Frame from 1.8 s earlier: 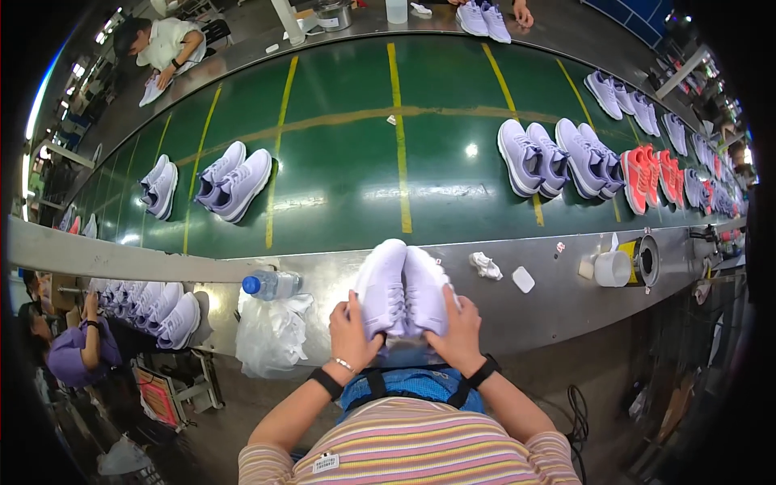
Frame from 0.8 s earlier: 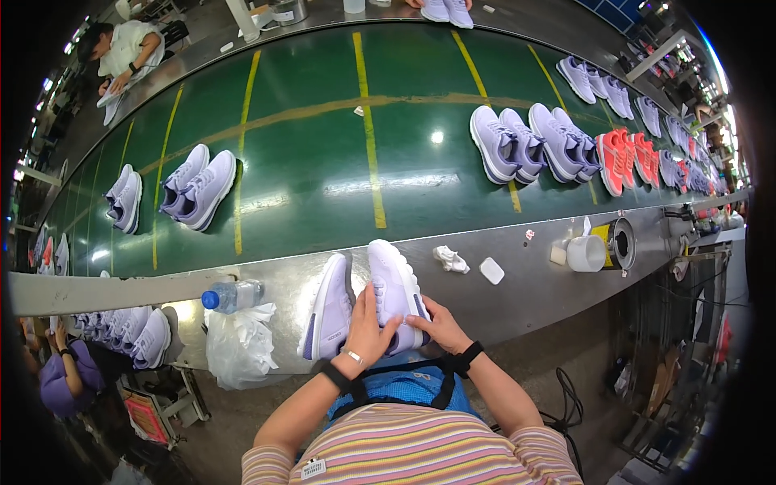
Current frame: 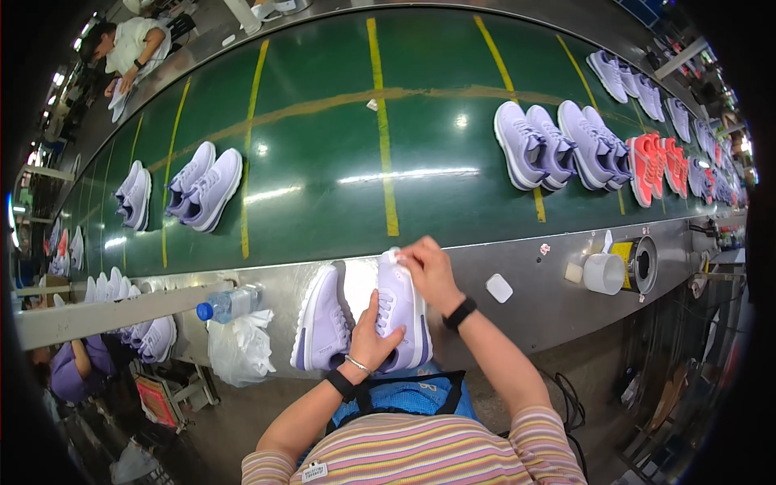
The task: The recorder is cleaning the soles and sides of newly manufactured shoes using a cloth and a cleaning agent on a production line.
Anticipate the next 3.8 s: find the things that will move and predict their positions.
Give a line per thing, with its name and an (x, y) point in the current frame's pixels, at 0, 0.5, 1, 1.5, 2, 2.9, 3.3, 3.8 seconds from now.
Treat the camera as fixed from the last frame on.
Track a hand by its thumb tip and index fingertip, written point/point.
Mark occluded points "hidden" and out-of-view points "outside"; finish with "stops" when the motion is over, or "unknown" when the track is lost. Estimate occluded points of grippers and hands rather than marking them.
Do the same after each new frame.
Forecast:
lavender sneaker, left foot: (320, 319) (320, 319) (316, 333) (319, 354) (316, 342) (281, 311) (277, 302) (377, 189)
lavender sneaker, right foot: (401, 309) (394, 308) (392, 314) (392, 314) (392, 314) (392, 314) (370, 312) (417, 188)
white cleaning cloth: (395, 256) (417, 345) (335, 324) (291, 300) (261, 377) (422, 318) (371, 311) (371, 311)
left hand: (401, 330)/(372, 295) (397, 328)/(373, 292) (318, 341)/(311, 320) (299, 333)/(317, 331) (293, 333)/(310, 331) (255, 293)/(293, 291) (253, 284)/(296, 289) (357, 176)/(385, 179)
right hand: (406, 259)/(402, 254) (427, 338)/(422, 335) (360, 316)/(359, 302) (314, 302)/(317, 297) (304, 375)/(299, 371) (453, 301)/(455, 290) (393, 367)/(400, 349) (408, 247)/(401, 207)

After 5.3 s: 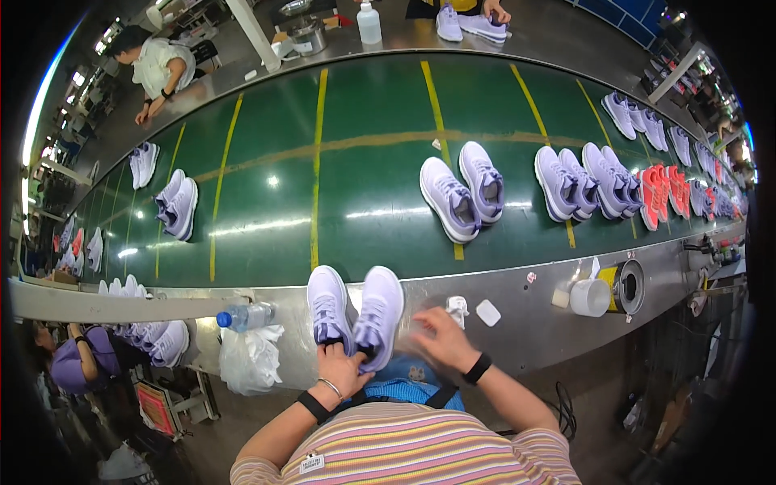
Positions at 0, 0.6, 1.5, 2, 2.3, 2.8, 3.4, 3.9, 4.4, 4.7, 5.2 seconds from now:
lavender sneaker, left foot: (329, 308) (316, 317) stops
lavender sneaker, right foot: (378, 315) (370, 324) (363, 331) (356, 331) (374, 333) (396, 336) (391, 330) (389, 327) stops
white cleaning cloth: (457, 309) (457, 309) (631, 321) (624, 300) (619, 287) (469, 333) (414, 312) (406, 286) (398, 286) (404, 307) (406, 297)
left hand: (369, 375)/(360, 357) (370, 354)/(346, 314) (352, 337)/(338, 293) (343, 337)/(330, 294) (364, 347)/(346, 301) (394, 347)/(376, 301) (398, 350)/(386, 306) (395, 349)/(383, 308) (391, 350)/(380, 309) stops
right hand: (414, 339)/(416, 320) (373, 347)/(396, 323) (602, 311)/(604, 306) (576, 291)/(572, 293) (597, 291)/(595, 285) (460, 332)/(461, 322) (411, 318)/(412, 314) (406, 300)/(405, 294) (404, 306)/(399, 300) (407, 327)/(402, 320) (397, 306)/(401, 304)

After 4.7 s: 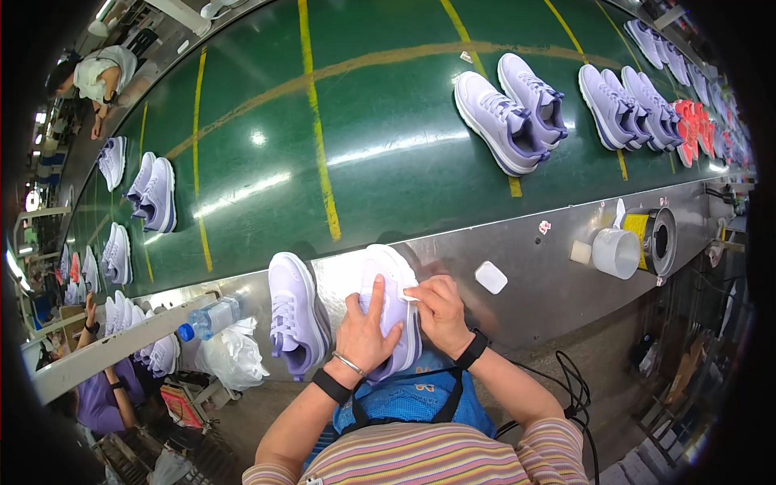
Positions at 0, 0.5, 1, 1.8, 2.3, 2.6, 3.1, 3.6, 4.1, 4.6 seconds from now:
lavender sneaker, left foot: (297, 313) (297, 313) (297, 313) (297, 313) (297, 313) (297, 313) (297, 313) (297, 313) (279, 306) (288, 350)
lavender sneaker, right foot: (390, 310) (388, 309) (385, 305) (380, 305) (374, 305) (373, 303) (369, 302) (369, 301) (355, 316) (355, 316)
white cleaning cloth: (410, 295) (413, 273) (405, 258) (404, 274) (376, 251) (382, 264) (399, 315) (403, 324) (337, 376) (272, 322)
left hand: (398, 328)/(376, 277) (397, 326)/(374, 277) (396, 323)/(375, 275) (391, 321)/(369, 274) (387, 322)/(364, 276) (385, 322)/(362, 274) (380, 318)/(357, 273) (388, 319)/(362, 276) (286, 335)/(286, 323) (291, 368)/(298, 364)
right hand: (417, 300)/(410, 293) (401, 272)/(406, 267) (397, 263)/(398, 256) (398, 274)/(400, 269) (383, 252)/(378, 244) (393, 268)/(384, 260) (407, 318)/(402, 310) (416, 320)/(410, 317) (359, 357)/(355, 338) (291, 317)/(287, 312)

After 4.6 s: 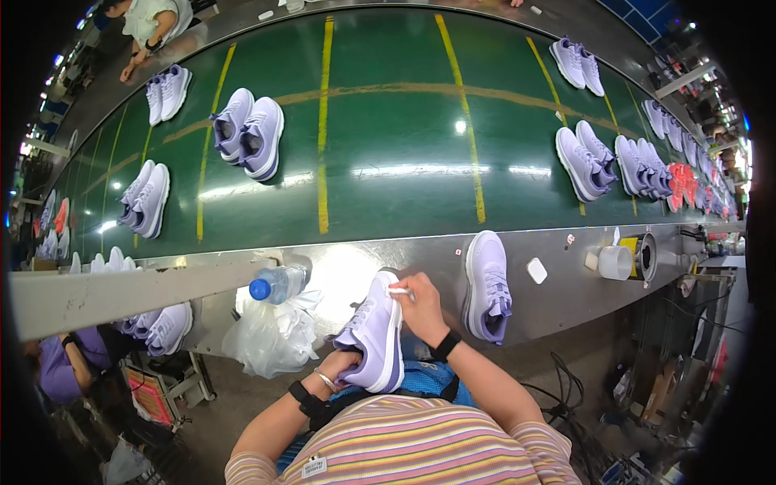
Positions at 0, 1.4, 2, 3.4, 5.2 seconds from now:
lavender sneaker, left foot: (375, 332) (375, 304) (392, 294) (401, 280) (450, 135)
lavender sneaker, right foot: (487, 286) (487, 286) (487, 286) (466, 284) (487, 143)
white cleaning cloth: (398, 290) (382, 274) (543, 265) (518, 269) (518, 269)
left hand: (362, 356)/(370, 352) (371, 342)/(343, 303) (383, 330)/(363, 300) (368, 285)/(391, 279) (441, 181)/(421, 152)
right hand: (396, 293)/(393, 288) (386, 281)/(380, 276) (544, 269)/(549, 258) (475, 297)/(461, 286) (487, 165)/(499, 152)

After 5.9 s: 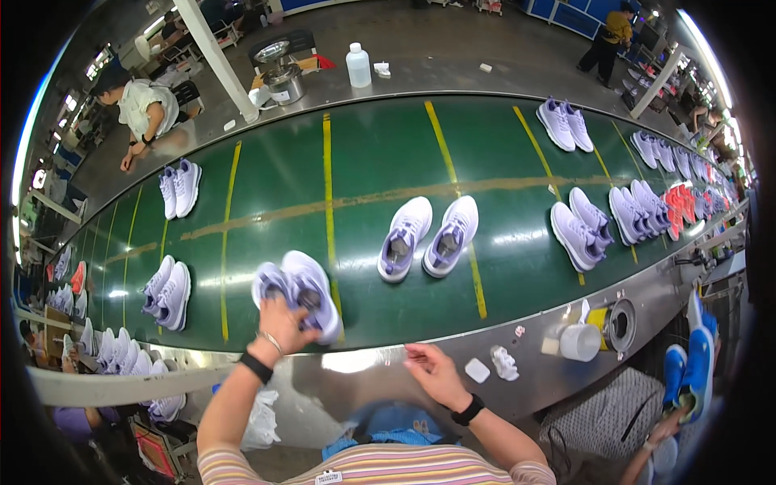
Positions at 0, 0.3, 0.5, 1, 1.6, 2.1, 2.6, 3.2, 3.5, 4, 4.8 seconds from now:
lavender sneaker, left foot: (274, 292) (337, 376) (335, 382) (330, 395) (321, 393) (304, 398) (295, 397) (301, 400) (294, 404) (287, 397) (283, 379)
lavender sneaker, right foot: (312, 296) (375, 390) (375, 394) (378, 396) (372, 396) (367, 403) (352, 402) (353, 395) (354, 401) (351, 395) (336, 378)
left hand: (315, 335)/(306, 317) (356, 440)/(364, 425) (330, 424)/(319, 405) (324, 415)/(328, 403) (316, 406)/(319, 390) (298, 407)/(298, 386) (293, 417)/(273, 385) (294, 393)/(298, 378) (276, 386)/(294, 392) (267, 377)/(285, 381) (269, 363)/(288, 360)
right hand: (406, 365)/(407, 348) (379, 418)/(395, 383) (381, 418)/(398, 384) (396, 404)/(390, 392) (387, 405)/(382, 393) (384, 415)/(388, 387) (376, 426)/(375, 398) (370, 400)/(371, 384) (381, 391)/(369, 397) (376, 385)/(364, 390) (359, 372)/(336, 367)

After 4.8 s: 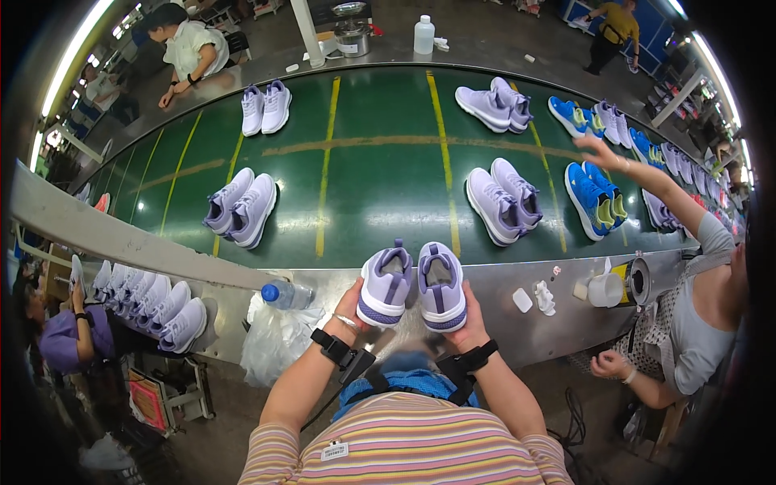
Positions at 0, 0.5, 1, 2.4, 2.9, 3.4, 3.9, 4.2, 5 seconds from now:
lavender sneaker, left foot: (386, 286) (383, 230) (385, 189) stops
lavender sneaker, right foot: (441, 286) (428, 232) (418, 184) stops
lavender sneaker, left foot: (228, 200) (228, 200) (228, 200) (186, 260) (289, 328) (320, 307) stops
lavender sneaker, right foot: (252, 211) (252, 211) (252, 211) (191, 271) (337, 329) (400, 296) (382, 301) (375, 300) (361, 303)
white cleaning cloth: (544, 298) (544, 298) (544, 298) (544, 298) (507, 293) (450, 327) (382, 321) (375, 301) (373, 289)
left hand: (362, 274)/(387, 271) (359, 223)/(383, 225) (395, 253)/(398, 243) (187, 324)/(184, 294) (303, 391)/(292, 359) (374, 348)/(356, 307) (374, 335)/(354, 299) stops
right hand: (466, 279)/(440, 276) (449, 229)/(429, 228) (440, 184)/(438, 167) (347, 331)/(346, 313) (508, 299)/(512, 286) (464, 315)/(464, 310) (388, 311)/(388, 306) (383, 293)/(382, 292) (367, 278)/(368, 276)

